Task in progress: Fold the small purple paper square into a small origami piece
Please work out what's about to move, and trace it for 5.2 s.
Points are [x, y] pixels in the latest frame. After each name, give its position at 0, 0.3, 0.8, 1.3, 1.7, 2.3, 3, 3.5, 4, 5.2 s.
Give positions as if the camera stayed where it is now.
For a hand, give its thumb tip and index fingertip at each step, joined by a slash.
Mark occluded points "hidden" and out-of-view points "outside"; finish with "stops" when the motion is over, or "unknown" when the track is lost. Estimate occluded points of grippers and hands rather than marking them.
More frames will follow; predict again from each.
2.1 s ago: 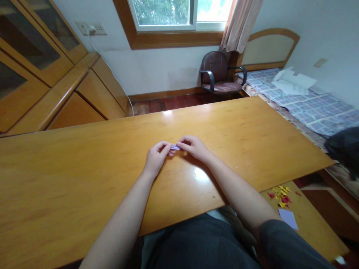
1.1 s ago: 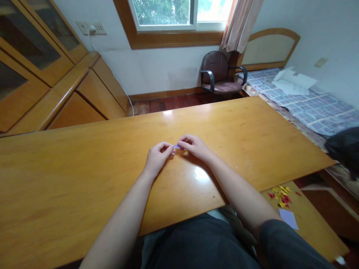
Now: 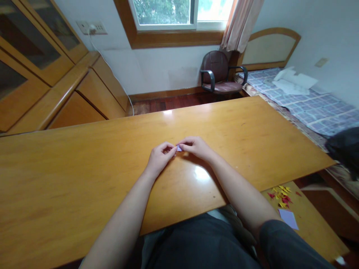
right hand: [180, 147]/[176, 147] [180, 147]/[175, 140] [180, 147]/[177, 139] [181, 148]/[178, 139] [182, 146]/[179, 138] [180, 146]/[179, 140] [184, 143]/[184, 137] [183, 143]/[182, 138] [180, 148]/[179, 142] [178, 150]/[179, 151]

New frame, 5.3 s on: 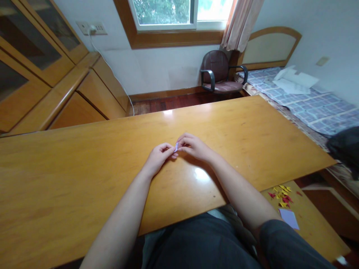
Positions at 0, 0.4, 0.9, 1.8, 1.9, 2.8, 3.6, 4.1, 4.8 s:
small folded purple paper: [177, 148] [177, 148] [177, 150] [176, 150] [176, 150] [176, 152] [176, 143] [175, 145] [176, 141]
right hand: [179, 149]/[179, 150] [180, 148]/[180, 150] [179, 149]/[179, 150] [179, 150]/[179, 151] [179, 150]/[179, 152] [180, 151]/[179, 153] [176, 146]/[178, 146] [177, 145]/[178, 146] [176, 146]/[177, 134]

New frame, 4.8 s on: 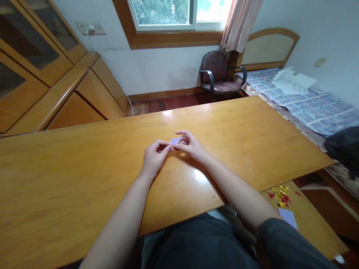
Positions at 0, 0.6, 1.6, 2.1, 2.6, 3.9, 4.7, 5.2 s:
right hand: [175, 146]/[177, 134] [175, 147]/[176, 147] [176, 145]/[177, 146] [176, 145]/[178, 147] [176, 146]/[177, 147] [176, 147]/[177, 149] stops

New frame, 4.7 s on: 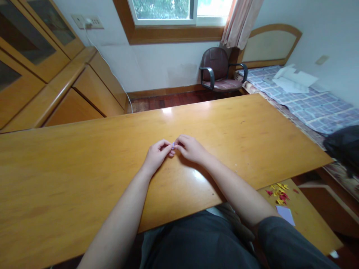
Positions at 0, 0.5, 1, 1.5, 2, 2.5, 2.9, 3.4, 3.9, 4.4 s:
right hand: [176, 147]/[175, 148] [177, 146]/[176, 148] [178, 141]/[177, 139] [173, 144]/[174, 146] [177, 140]/[177, 136] [177, 147]/[177, 148] [178, 147]/[177, 149] [177, 147]/[177, 149] [177, 146]/[178, 148] [176, 146]/[174, 142]

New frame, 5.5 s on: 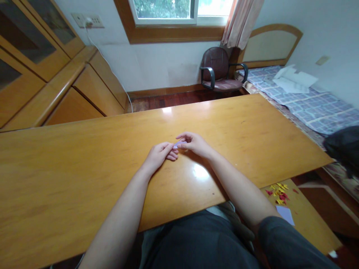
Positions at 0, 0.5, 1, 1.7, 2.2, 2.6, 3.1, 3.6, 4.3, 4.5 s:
left hand: [174, 144]/[176, 151] [176, 148]/[174, 150] [174, 147]/[173, 150] [176, 147]/[175, 150] [176, 147]/[176, 152] [174, 144]/[172, 149] [175, 145]/[173, 149] [175, 145]/[174, 149] [176, 144]/[171, 139] [176, 144]/[173, 144]

